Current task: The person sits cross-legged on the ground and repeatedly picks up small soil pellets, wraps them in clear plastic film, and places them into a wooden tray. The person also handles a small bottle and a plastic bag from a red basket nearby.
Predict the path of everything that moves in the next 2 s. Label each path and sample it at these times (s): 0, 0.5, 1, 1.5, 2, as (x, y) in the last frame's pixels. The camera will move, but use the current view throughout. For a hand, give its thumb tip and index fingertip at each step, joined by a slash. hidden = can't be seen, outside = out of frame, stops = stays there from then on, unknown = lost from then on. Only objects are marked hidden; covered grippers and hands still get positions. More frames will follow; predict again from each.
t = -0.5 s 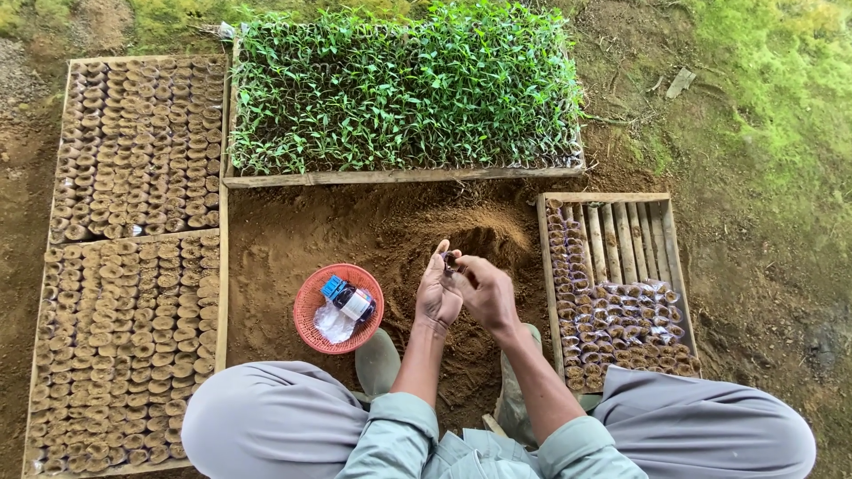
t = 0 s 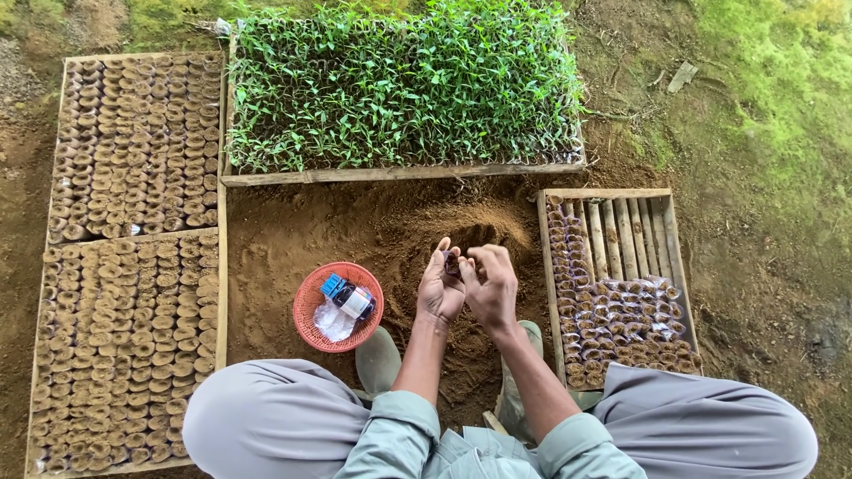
small soil pellet in plastic film: (451, 263) (455, 261) (452, 260) (469, 255) (463, 262)
left hand: (436, 251)/(444, 240) (442, 251)/(451, 238) (433, 250)/(449, 238) (457, 255)/(458, 240) (454, 252)/(459, 241)
right hand: (465, 259)/(468, 252) (466, 254)/(479, 245) (457, 268)/(457, 267) (477, 264)/(480, 254) (499, 252)/(498, 250)

